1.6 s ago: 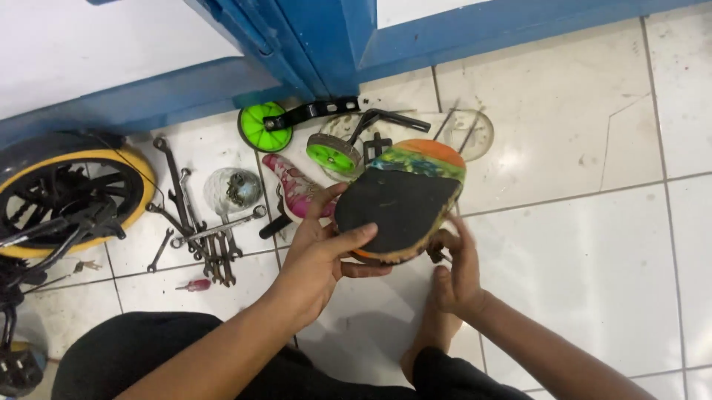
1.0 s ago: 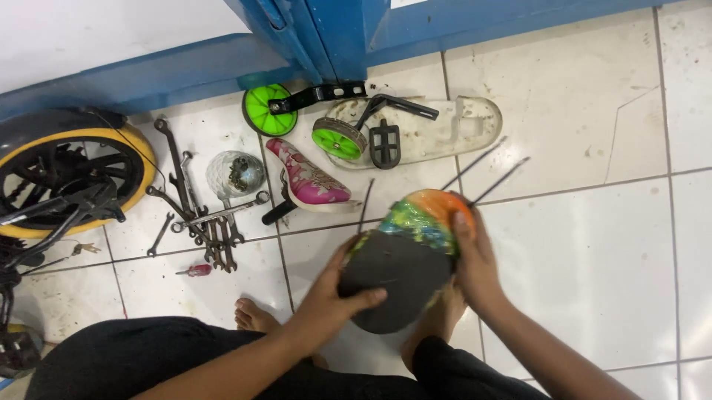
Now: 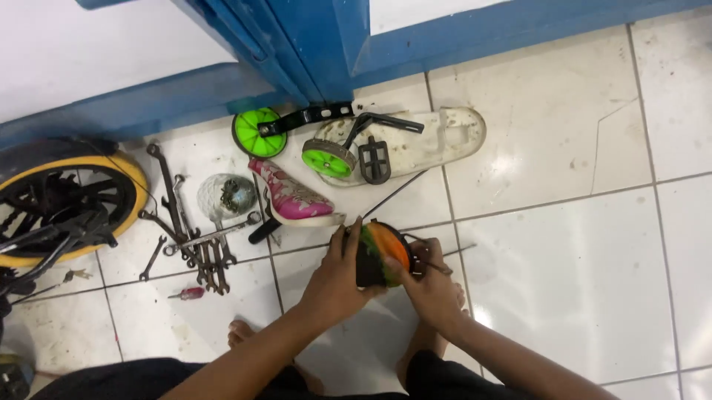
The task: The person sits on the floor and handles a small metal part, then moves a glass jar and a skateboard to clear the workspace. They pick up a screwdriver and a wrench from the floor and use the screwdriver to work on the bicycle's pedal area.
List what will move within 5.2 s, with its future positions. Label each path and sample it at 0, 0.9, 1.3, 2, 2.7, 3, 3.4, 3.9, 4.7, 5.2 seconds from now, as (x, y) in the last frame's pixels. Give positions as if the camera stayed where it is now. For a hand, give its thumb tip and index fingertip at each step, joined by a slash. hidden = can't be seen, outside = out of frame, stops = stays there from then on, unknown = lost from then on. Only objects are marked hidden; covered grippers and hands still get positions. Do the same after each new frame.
green training wheel with black bracket: (268, 129) (257, 117) (271, 121) (278, 147) (254, 161) (254, 159) (260, 138) (245, 128) (225, 128) (225, 128)
green training wheel with black bracket: (334, 156) (333, 154) (332, 158) (320, 175) (288, 170) (299, 178) (331, 171) (320, 181) (268, 156) (268, 154)
left hand: (386, 286)/(360, 216) (299, 127)/(285, 105) (317, 137)/(307, 115) (301, 155)/(288, 132) (279, 159)/(263, 148) (269, 152)/(259, 134) (264, 132)/(270, 108) (292, 124)/(274, 104) (260, 144)/(257, 122) (291, 155)/(282, 133)
right hand: (385, 260)/(410, 248) (401, 126)/(399, 119) (395, 157)/(405, 150) (357, 171)/(349, 153) (324, 140)/(307, 126) (334, 148)/(320, 135) (371, 149)/(353, 135) (369, 165)/(348, 153) (330, 133)/(328, 113) (312, 132)/(304, 113)

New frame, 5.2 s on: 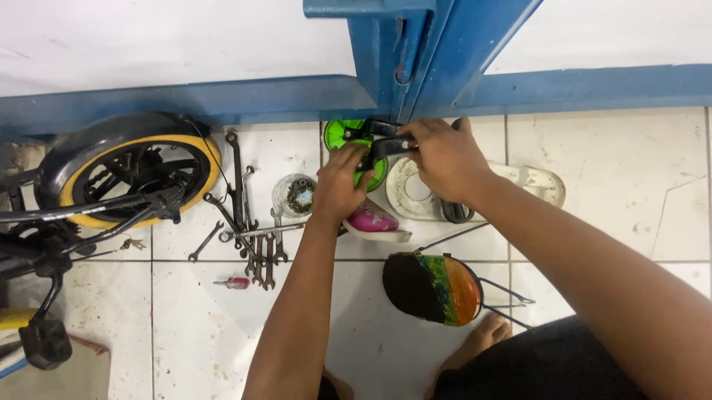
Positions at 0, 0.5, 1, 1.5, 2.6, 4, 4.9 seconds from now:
green training wheel with black bracket: (349, 133) (349, 133) (349, 133) (349, 133) (349, 133) (427, 167) (421, 163)
green training wheel with black bracket: (368, 164) (328, 142) (331, 139) (326, 133) (335, 136) (385, 148) (379, 150)
left hand: (375, 168)/(371, 146) (336, 151)/(335, 132) (344, 145)/(344, 125) (336, 141)/(335, 121) (351, 142)/(349, 134) (397, 154)/(381, 140) (406, 191)/(383, 140)
right hand: (413, 152)/(407, 132) (421, 152)/(402, 119) (429, 166)/(407, 132) (419, 161)/(400, 125) (423, 163)/(429, 129) (468, 170)/(451, 119) (431, 175)/(430, 162)

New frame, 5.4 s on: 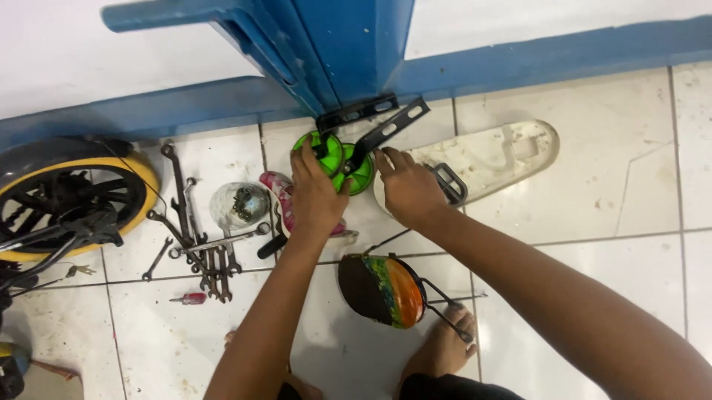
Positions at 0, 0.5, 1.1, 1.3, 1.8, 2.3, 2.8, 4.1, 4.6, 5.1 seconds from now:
white chain guard with cartoon print: (473, 162) (469, 163) (497, 149) (491, 133) (481, 124) (480, 125) (480, 125) (495, 128) (484, 129) (484, 129)
loose black pedal with yellow reflector: (448, 184) (439, 183) (494, 173) (482, 185) (430, 174) (429, 168) (412, 180) (427, 170) (424, 163) (397, 179)
left hand: (350, 185)/(307, 139) (375, 208)/(384, 205) (411, 196)/(416, 197) (407, 181)/(409, 178) (399, 173)/(385, 152) (407, 193)/(391, 168) (394, 193)/(376, 154) (402, 154)/(398, 143) (405, 155)/(396, 143) (396, 188)/(390, 171)
right hand: (388, 180)/(379, 156) (433, 199)/(449, 163) (476, 188)/(502, 143) (463, 204)/(490, 151) (414, 193)/(430, 144) (415, 187)/(431, 139) (398, 197)/(411, 152) (416, 187)/(427, 142) (413, 181)/(428, 136) (390, 185)/(399, 165)

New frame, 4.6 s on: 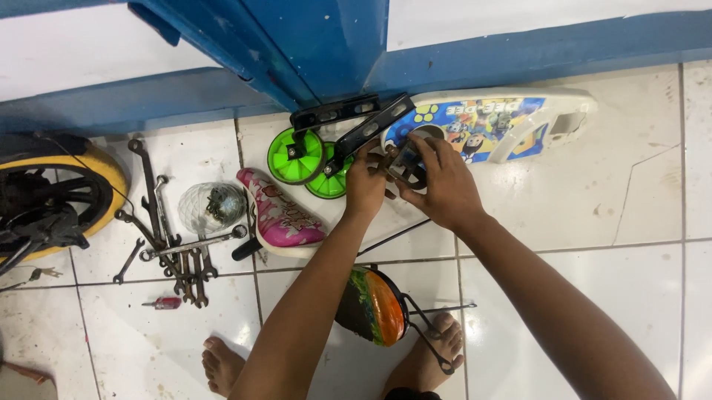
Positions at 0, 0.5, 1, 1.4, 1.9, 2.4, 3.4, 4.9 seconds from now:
colorful skateboard-like carrier seat with metal struts: (372, 304) (372, 304) (372, 304) (372, 304) (372, 304) (368, 307) (448, 180) (432, 144)
loose black pedal with yellow reflector: (407, 164) (379, 181) (367, 163) (369, 144) (365, 153) stops
left hand: (388, 155)/(380, 141) (378, 190)/(373, 171) (379, 179)/(368, 154) (377, 182)/(361, 158) (363, 211)/(369, 188) (370, 357)/(378, 269) (446, 226)/(502, 156) (383, 222)/(394, 177)
right hand: (395, 184)/(412, 135) (369, 189)/(381, 166) (368, 165)/(371, 154) (381, 166)/(383, 160) (377, 196)/(373, 181) (373, 265)/(366, 246) (532, 148)/(468, 160) (367, 221)/(408, 170)

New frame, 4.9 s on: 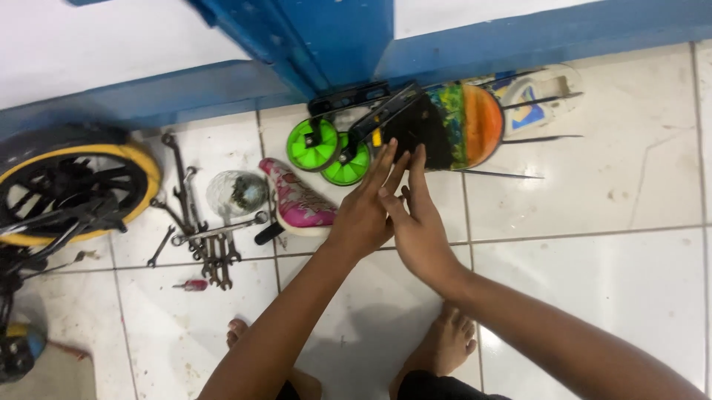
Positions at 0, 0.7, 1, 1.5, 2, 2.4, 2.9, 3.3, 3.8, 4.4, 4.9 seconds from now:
pink bicycle saddle with seat post: (296, 202) (284, 202) (289, 207) (343, 202) (375, 205) (399, 204) (402, 196) (401, 196) (382, 196) (385, 205) (397, 201)
left hand: (397, 201)/(406, 155) (283, 216)/(266, 211) (274, 219)/(284, 221) (314, 248)/(302, 237) (323, 229)/(319, 213) (365, 186)/(359, 179) (369, 158)/(361, 159) (378, 168)/(368, 164) (364, 209)/(359, 178) (365, 204)/(375, 190) (378, 197)/(387, 178)
right hand: (380, 190)/(418, 145) (267, 224)/(285, 194) (291, 253)/(289, 198) (354, 213)/(351, 192) (386, 184)/(397, 195) (425, 187)/(426, 210) (428, 176)/(433, 196) (401, 197)/(431, 177) (378, 214)/(363, 186) (392, 198)/(372, 171) (404, 188)/(388, 171)

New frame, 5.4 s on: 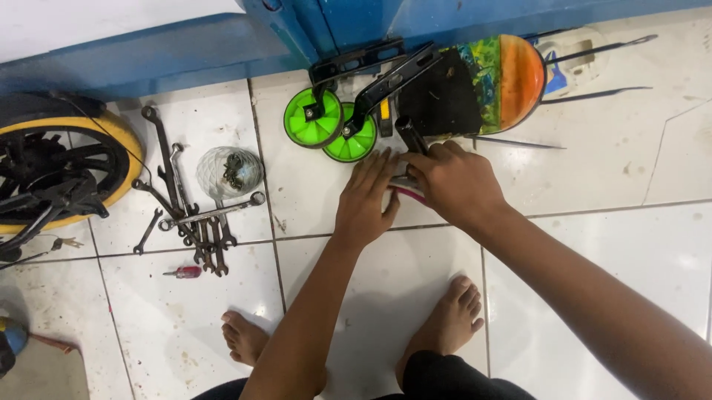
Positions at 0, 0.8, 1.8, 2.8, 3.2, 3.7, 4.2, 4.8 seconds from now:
pink bicycle saddle with seat post: (407, 183) (394, 177) (416, 175) stops
left hand: (394, 190)/(396, 155) (389, 192)/(385, 149) (236, 273)/(231, 246) (147, 322)/(153, 301) (131, 284)/(146, 261) (136, 255)/(147, 251) (119, 249)/(132, 232) (132, 252)/(137, 235)
right hand: (413, 171)/(406, 158) (396, 192)/(398, 148) (231, 271)/(196, 239) (161, 301)/(155, 277) (156, 278)/(162, 263) (137, 267)/(146, 252) (96, 207)/(132, 180) (94, 188)/(106, 178)

